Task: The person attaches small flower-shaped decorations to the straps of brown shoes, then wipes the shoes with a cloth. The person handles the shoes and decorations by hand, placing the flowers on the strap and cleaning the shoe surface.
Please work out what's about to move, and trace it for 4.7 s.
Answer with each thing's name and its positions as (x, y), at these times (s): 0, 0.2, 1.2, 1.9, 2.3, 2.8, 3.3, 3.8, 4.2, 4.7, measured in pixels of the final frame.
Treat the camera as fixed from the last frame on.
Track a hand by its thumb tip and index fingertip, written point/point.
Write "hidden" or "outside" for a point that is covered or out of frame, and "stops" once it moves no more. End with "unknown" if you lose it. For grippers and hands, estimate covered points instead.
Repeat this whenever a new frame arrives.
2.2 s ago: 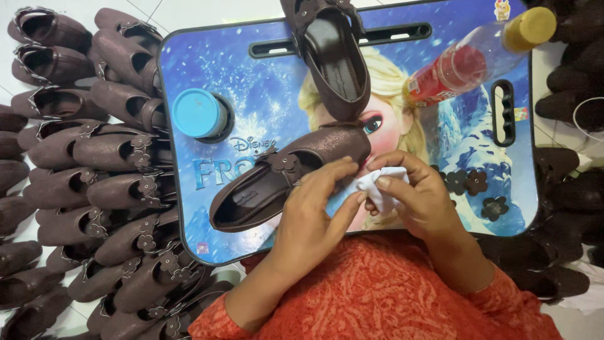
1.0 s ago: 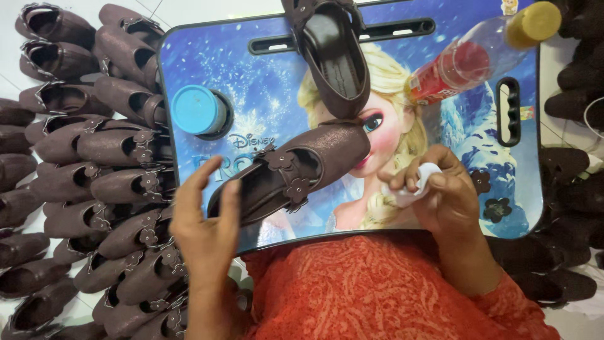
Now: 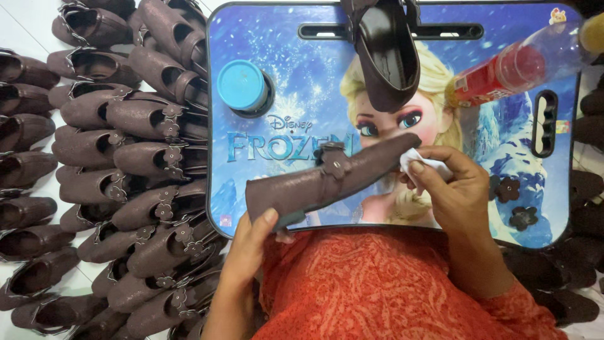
brown shoe with flower strap: (328, 179) (327, 181) (328, 191) (310, 206) (311, 207) (314, 189) (347, 182) (346, 182) (344, 178) (351, 166)
small white cloth: (422, 165) (425, 164) (446, 180) outside outside (567, 136) outside (597, 82) (577, 129) (428, 134)
plastic bottle with red label and yellow cap: (524, 64) (524, 64) (524, 64) (524, 64) (517, 59) (523, 108) (523, 93) (523, 75) (530, 72) (530, 72)
left hand: (269, 210)/(285, 197) (267, 210)/(289, 215) (271, 220)/(271, 196) (232, 168)/(267, 178) (232, 174)/(266, 181) (241, 205)/(260, 182) (285, 205)/(297, 179) (284, 208)/(295, 179) (278, 200)/(292, 173) (359, 165)/(341, 132)
right hand: (416, 166)/(415, 156) (419, 163)/(417, 152) (440, 183)/(440, 169) outside (575, 32)/outside outside (584, 109)/(581, 96) (563, 80)/(584, 63) (566, 106)/(568, 99) (428, 135)/(429, 122)

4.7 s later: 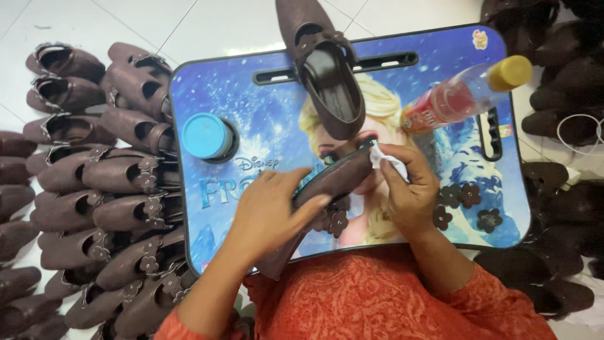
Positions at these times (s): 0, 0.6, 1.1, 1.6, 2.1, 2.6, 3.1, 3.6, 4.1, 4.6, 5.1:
brown shoe with flower strap: (323, 198) (358, 185) (347, 213) (314, 217) (290, 163) (295, 140) (295, 133) (304, 113) (274, 127) (268, 112) (250, 105)
small white cloth: (386, 161) (425, 173) (413, 169) (389, 168) (354, 180) (378, 192) (366, 186) (343, 206) (354, 144) (342, 199) (311, 159)
left hand: (324, 201)/(304, 170) (360, 205)/(355, 152) (346, 229)/(340, 176) (289, 240)/(311, 167) (226, 111)/(267, 98) (225, 96)/(266, 82) (225, 93)/(266, 82) (229, 81)/(266, 67) (284, 147)/(246, 116) (237, 133)/(227, 105) (272, 164)/(222, 126)
right hand: (386, 162)/(384, 150) (420, 176)/(426, 165) (410, 177)/(401, 160) (383, 170)/(386, 156) (369, 191)/(350, 173) (388, 202)/(375, 191) (383, 198)/(367, 190) (352, 212)/(342, 214) (362, 133)/(354, 121) (351, 201)/(334, 195) (328, 180)/(307, 163)

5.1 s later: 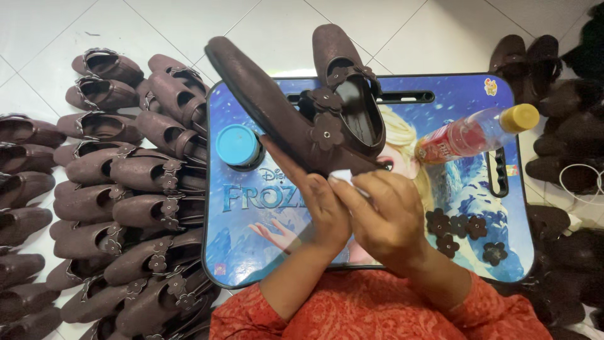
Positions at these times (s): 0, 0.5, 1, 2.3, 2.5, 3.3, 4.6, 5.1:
brown shoe with flower strap: (300, 127) (282, 128) (309, 129) (299, 116) (293, 117) (279, 116) stops
brown shoe with flower strap: (348, 88) (348, 88) (348, 88) (348, 88) (348, 88) (348, 88) (367, 181) (361, 177)
small white cloth: (343, 178) (361, 191) (383, 196) (468, 170) (543, 139) outside (526, 169) (354, 189)
plastic bottle with red label and yellow cap: (474, 135) (474, 135) (474, 135) (474, 135) (474, 135) (499, 139) (471, 143) (471, 143)
left hand: (312, 179)/(268, 142) (304, 165)/(255, 147) (290, 141)/(270, 119) (284, 120)/(288, 98) (284, 125)/(277, 100) (384, 174)/(354, 134) (370, 277)/(330, 184) (365, 258)/(326, 179)
right hand: (354, 199)/(340, 181) (367, 201)/(358, 184) (387, 204)/(380, 189) (460, 168)/(466, 153) (541, 142)/(550, 117) (594, 124)/(596, 126) (501, 166)/(508, 148) (363, 192)/(357, 182)

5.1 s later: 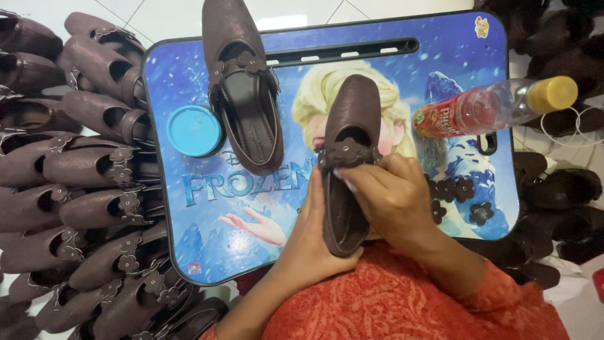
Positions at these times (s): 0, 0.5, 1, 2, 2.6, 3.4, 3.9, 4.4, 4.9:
brown shoe with flower strap: (350, 162) (343, 161) (339, 161) (342, 164) (330, 127) (334, 132) (358, 117) stops
small white cloth: (343, 178) hidden hidden (412, 198) (464, 177) (511, 158) (538, 118) (449, 167) (398, 170)
plastic bottle with red label and yellow cap: (489, 109) (489, 109) (489, 109) (489, 109) (489, 109) (472, 140) (476, 113) (494, 117) (494, 117)
left hand: (361, 252)/(308, 167) (357, 254)/(313, 171) (356, 250)/(307, 168) (355, 248)/(299, 167) (332, 199)/(297, 140) (304, 161)/(341, 149) (324, 127)/(379, 121) (339, 139)/(376, 125) (342, 146)/(366, 132)
right hand: (354, 180)/(347, 169) (353, 166)/(353, 168) (343, 171)/(336, 165) (410, 199)/(400, 183) (564, 118)/(575, 90) (550, 127)/(526, 117) (516, 117)/(556, 94) (451, 167)/(457, 156) (409, 172)/(409, 163)

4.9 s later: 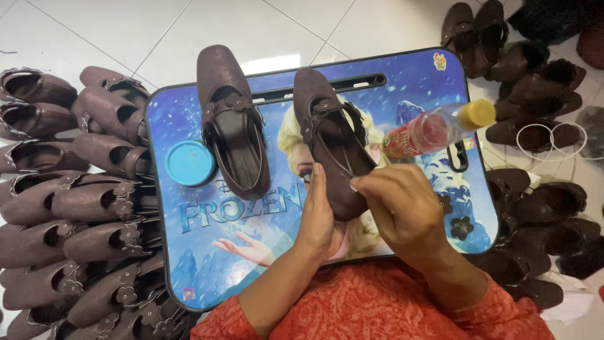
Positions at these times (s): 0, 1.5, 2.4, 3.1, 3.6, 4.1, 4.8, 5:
brown shoe with flower strap: (333, 144) (326, 146) (322, 190) (312, 193) (314, 230) (313, 227) (341, 152) (336, 148)
small white cloth: (356, 186) (343, 221) hidden (359, 156) (361, 182) (337, 176) (507, 109) (489, 100)
left hand: (313, 168)/(337, 155) (304, 172)/(320, 154) (309, 248)/(296, 201) (294, 253)/(280, 213) (299, 281)/(281, 186) (309, 267)/(302, 182) (323, 118)/(329, 108) (311, 129)/(295, 103)
right hand: (368, 187)/(363, 179) (352, 219)/(349, 216) (328, 216)/(325, 210) (341, 151)/(341, 143) (356, 183)/(353, 173) (360, 191)/(348, 182) (512, 114)/(524, 99) (494, 103)/(502, 95)

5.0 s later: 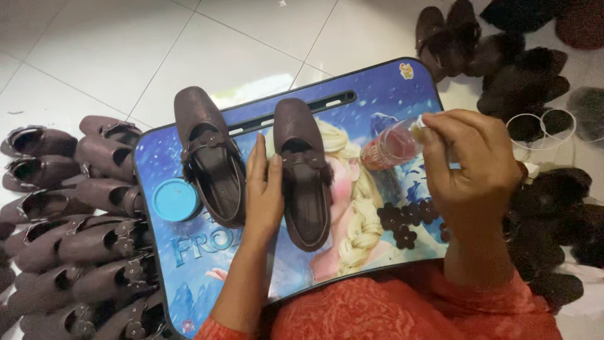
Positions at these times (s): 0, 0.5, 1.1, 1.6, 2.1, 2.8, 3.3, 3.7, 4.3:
brown shoe with flower strap: (304, 174) (302, 171) (302, 172) (298, 178) (295, 185) (300, 198) (292, 181) (293, 212) (280, 203)
small white cloth: (422, 122) (420, 122) (449, 126) (472, 130) (468, 115) (324, 207) (308, 264) (346, 220) (367, 165)
plastic bottle with red label and yellow cap: (394, 145) (388, 133) (442, 170) (423, 129) (422, 128) (418, 134) stops
left hand: (276, 159)/(260, 136) (338, 251)/(276, 198) (338, 244)/(274, 199) (282, 243)/(277, 206) (270, 259)/(271, 223) (282, 272)/(279, 243) (286, 256)/(278, 231) (271, 297)/(260, 281) (294, 276)/(274, 270)
right hand: (428, 124)/(432, 117) (401, 119)/(419, 107) (494, 141)/(470, 142) (449, 125)/(468, 106) (472, 121)/(469, 108) (337, 207)/(327, 196) (317, 265)/(304, 257) (337, 223)/(334, 217) (364, 167)/(367, 165)

